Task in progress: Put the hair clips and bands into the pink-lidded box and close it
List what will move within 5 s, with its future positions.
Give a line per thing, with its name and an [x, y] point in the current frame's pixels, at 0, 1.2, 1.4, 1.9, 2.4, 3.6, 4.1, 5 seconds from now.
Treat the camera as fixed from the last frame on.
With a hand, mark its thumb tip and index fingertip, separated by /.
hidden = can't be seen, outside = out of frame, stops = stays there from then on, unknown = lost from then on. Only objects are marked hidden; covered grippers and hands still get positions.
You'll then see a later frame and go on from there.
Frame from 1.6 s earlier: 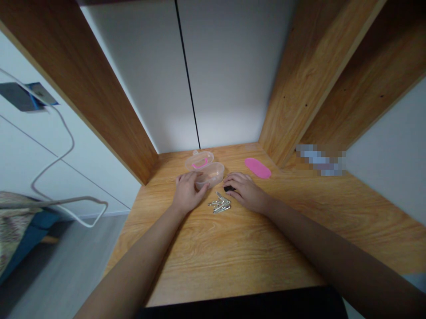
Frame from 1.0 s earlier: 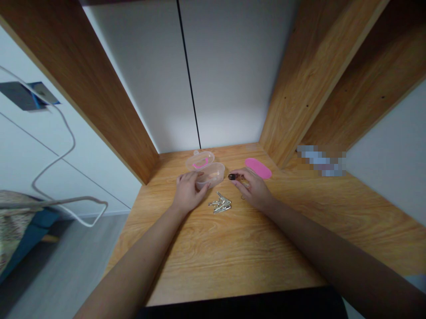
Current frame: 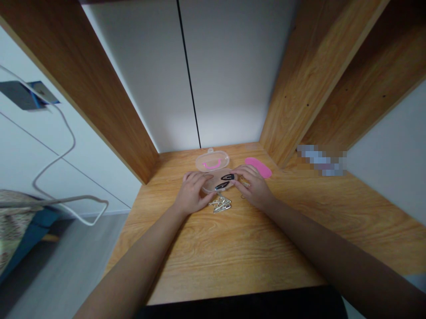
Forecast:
black snap hair clip: [228, 177] [234, 178] [232, 179] [226, 186] [224, 186] hidden hidden hidden
gold metal hair clip: [221, 198] [221, 198] [221, 198] [221, 198] [221, 198] [221, 198] [223, 200] [227, 189]
left hand: [215, 193]/[214, 178] [217, 195]/[216, 180] [217, 195]/[216, 180] [216, 195]/[216, 180] [216, 194]/[215, 179] [211, 186]/[207, 177] stops
right hand: [232, 181]/[229, 174] [235, 182]/[230, 176] [236, 179]/[229, 176] [232, 184]/[224, 182] [235, 185]/[223, 183] [228, 208]/[219, 200] [230, 202]/[228, 204] [232, 186]/[228, 184]

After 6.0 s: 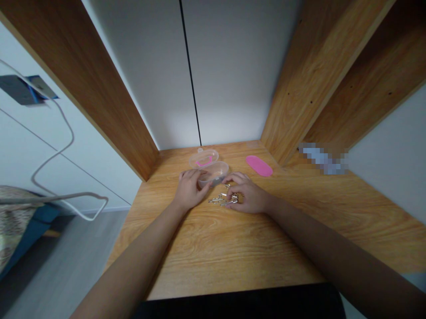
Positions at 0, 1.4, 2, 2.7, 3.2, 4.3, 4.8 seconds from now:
right hand: [228, 206]/[229, 201] [223, 202]/[226, 199] [233, 195]/[230, 196] [235, 192]/[232, 191] [230, 191]/[230, 191] stops

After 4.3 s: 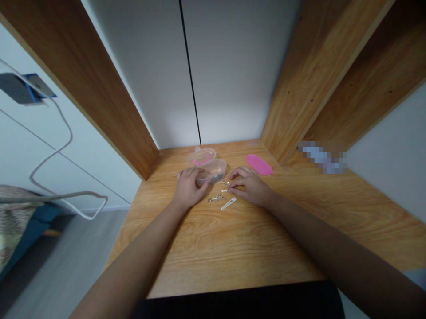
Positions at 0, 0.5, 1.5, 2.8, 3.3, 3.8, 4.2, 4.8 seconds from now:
white snap hair clip: [226, 191] [226, 192] [226, 193] [228, 202] [227, 202] [227, 201] [226, 203] [225, 205]
right hand: [229, 191]/[228, 190] [230, 190]/[230, 190] [230, 192]/[229, 191] [231, 204]/[227, 205] [232, 202]/[226, 204] [229, 201]/[224, 202] stops

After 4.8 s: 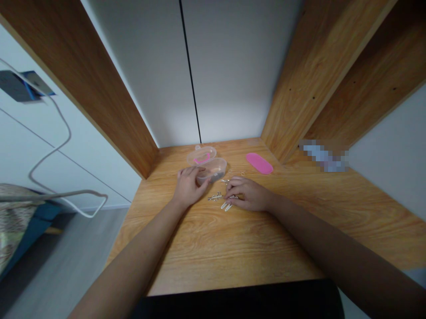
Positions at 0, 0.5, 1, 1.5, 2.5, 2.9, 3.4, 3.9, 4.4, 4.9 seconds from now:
right hand: [228, 202]/[225, 202] [228, 202]/[224, 202] [230, 201]/[224, 199] [228, 203]/[225, 198] [228, 204]/[228, 204] [230, 198]/[229, 198] [232, 197]/[230, 196] [231, 197]/[230, 195] [234, 206]/[233, 204] [233, 205]/[231, 204]

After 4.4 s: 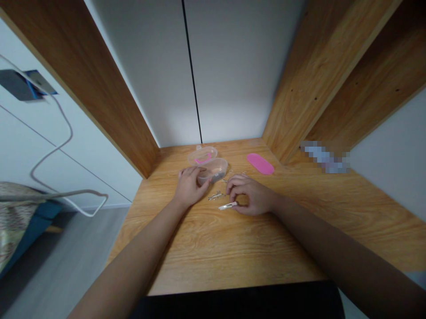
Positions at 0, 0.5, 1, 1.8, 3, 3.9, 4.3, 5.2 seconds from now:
clear plastic box with hinged lid: [211, 167] [211, 167] [211, 167] [218, 172] [220, 173] [221, 174] [220, 174] [217, 171]
white snap hair clip: [228, 206] [228, 205] [225, 197] [230, 177] [231, 175] [227, 179] [225, 178] hidden
white snap hair clip: [228, 205] [228, 204] [225, 195] [230, 175] [231, 173] [228, 177] [226, 176] hidden
left hand: [210, 180]/[207, 172] [211, 180]/[207, 172] [211, 180]/[207, 172] [216, 189]/[216, 174] [218, 193]/[219, 175] [218, 193]/[219, 176] [219, 193]/[219, 175] [214, 185]/[212, 173]
right hand: [234, 207]/[234, 204] [234, 206]/[232, 204] [232, 198]/[229, 198] [235, 179]/[232, 175] [235, 177]/[234, 174] [234, 177]/[232, 172] [235, 177]/[233, 172] [246, 175]/[237, 166]

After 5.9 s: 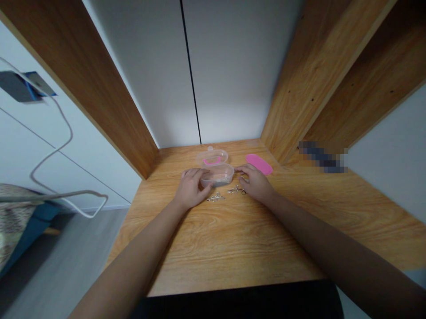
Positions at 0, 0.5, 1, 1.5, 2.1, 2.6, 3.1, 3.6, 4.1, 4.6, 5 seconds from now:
right hand: [241, 178]/[234, 171] [240, 182]/[232, 172] [243, 180]/[236, 177] [243, 176]/[243, 175] [240, 175]/[240, 176] [237, 176]/[237, 174] [237, 176]/[237, 177] [236, 178]/[236, 179] [232, 189]/[232, 190] [229, 193]/[227, 194] [230, 196]/[227, 195]

